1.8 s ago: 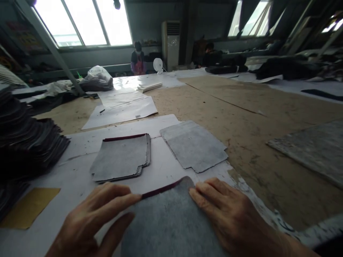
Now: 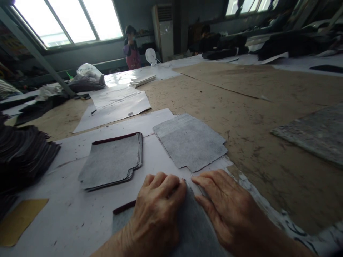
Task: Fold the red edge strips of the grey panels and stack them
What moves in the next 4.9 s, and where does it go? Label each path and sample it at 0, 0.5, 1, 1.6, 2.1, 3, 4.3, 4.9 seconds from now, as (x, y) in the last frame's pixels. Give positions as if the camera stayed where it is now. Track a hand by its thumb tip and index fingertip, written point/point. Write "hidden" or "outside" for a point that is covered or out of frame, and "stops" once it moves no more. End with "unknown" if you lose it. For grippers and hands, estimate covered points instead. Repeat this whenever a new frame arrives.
grey panel with red edge: (185, 225) (180, 235) (171, 228) (97, 177) (117, 159) (120, 161) (122, 158) (114, 160)
left hand: (176, 201)/(191, 187) (167, 196)/(163, 190) (161, 205)/(158, 209) (69, 146)/(77, 152) (100, 139)/(106, 141) (100, 140)/(102, 130) (112, 163)/(111, 157) (96, 147)/(92, 142)
right hand: (203, 193)/(190, 184) (205, 192)/(194, 183) (174, 182)/(179, 196) (118, 134)/(125, 143) (130, 130)/(135, 130) (139, 131)/(145, 131) (157, 130)/(156, 135) (119, 164)/(134, 141)

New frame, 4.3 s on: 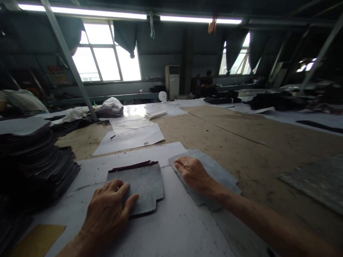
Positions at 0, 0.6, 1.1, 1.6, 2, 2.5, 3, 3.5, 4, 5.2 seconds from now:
grey panel with red edge: (139, 188) (131, 189) (143, 183) (136, 174) (136, 176) (138, 175) (138, 177) (139, 171) hidden (131, 172)
stack of red-edged grey panels: (139, 193) (133, 194) (143, 188) (136, 178) (136, 180) (138, 186) (140, 185) (138, 185) (136, 175) (133, 185)
left hand: (132, 193)/(129, 186) (117, 173)/(111, 168) (133, 191)/(125, 172) (139, 195)/(146, 180) (112, 172)/(111, 164) (118, 170)/(122, 169) (119, 170)/(122, 169) (119, 170)/(122, 170) (123, 178)/(119, 168) (118, 177)/(119, 181)
right hand: (175, 164)/(173, 168) (141, 194)/(152, 172) (206, 188)/(201, 179) (206, 193)/(207, 189) (154, 162)/(159, 153) (153, 153)/(151, 153) (150, 165)/(151, 157) (151, 167)/(154, 176) unknown

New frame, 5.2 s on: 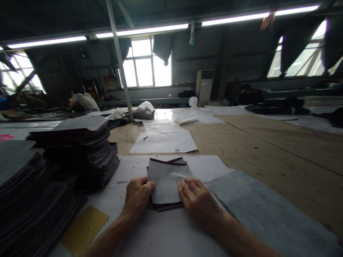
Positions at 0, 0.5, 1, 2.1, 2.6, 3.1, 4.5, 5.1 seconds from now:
grey panel with red edge: (168, 181) (174, 179) (214, 145) (173, 174) (173, 174) hidden (168, 174) (169, 172)
stack of red-edged grey panels: (169, 196) (174, 197) (173, 182) (171, 196) (170, 196) (170, 181) (168, 193) (165, 189)
left hand: (155, 183)/(155, 187) (164, 182)/(161, 199) (159, 198)/(165, 187) (157, 183)/(156, 191) (162, 186)/(161, 187) (162, 185)/(161, 177) (149, 177)/(151, 179) (147, 171)/(148, 172)
right hand: (184, 190)/(178, 184) (203, 168)/(194, 164) (225, 147)/(222, 145) (190, 180)/(183, 174) (182, 180)/(175, 176) unknown

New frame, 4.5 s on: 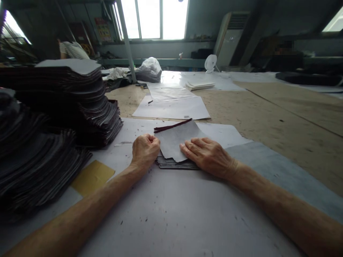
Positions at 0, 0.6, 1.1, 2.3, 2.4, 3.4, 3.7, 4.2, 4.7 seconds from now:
grey panel with red edge: (178, 139) (178, 138) (176, 141) (178, 158) (179, 160) (177, 157) (178, 158) (171, 148) (171, 156)
stack of red-edged grey panels: (176, 157) (172, 155) (172, 153) (177, 164) (179, 166) (177, 162) (177, 163) (171, 155) (171, 162)
left hand: (156, 140)/(158, 143) (154, 134)/(154, 136) (158, 136)/(156, 136) (158, 143)/(159, 132) (165, 146)/(166, 132) (164, 145)/(159, 131) (164, 144)/(158, 129) (161, 130)/(152, 117) (159, 140)/(156, 143)
right hand: (189, 151)/(182, 147) (177, 149)/(175, 149) (176, 152)/(173, 151) (196, 143)/(199, 131) (195, 143)/(196, 130) (191, 137)/(189, 130) (189, 138)/(194, 128) (191, 121)/(192, 122) (191, 148)/(198, 137)

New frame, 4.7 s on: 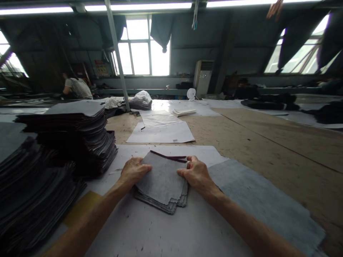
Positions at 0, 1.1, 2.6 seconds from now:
stack of red-edged grey panels: (162, 183) (164, 176) (166, 178)
left hand: (151, 164)/(149, 167) (149, 166)/(142, 162) outside
right hand: (180, 170)/(185, 159) (185, 166)/(186, 163) (275, 225)/(270, 224)

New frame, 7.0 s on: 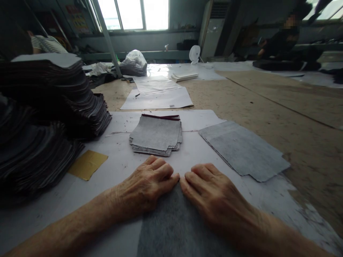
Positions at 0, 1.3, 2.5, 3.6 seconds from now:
grey panel with red edge: (174, 225) (167, 212) (211, 231) (216, 213)
left hand: (167, 184)/(180, 180) (143, 178)/(158, 178) (206, 185)/(217, 179) (201, 191)/(222, 178)
right hand: (190, 188)/(184, 191) (182, 189)/(165, 176) (260, 217)/(232, 197) (247, 211)/(220, 191)

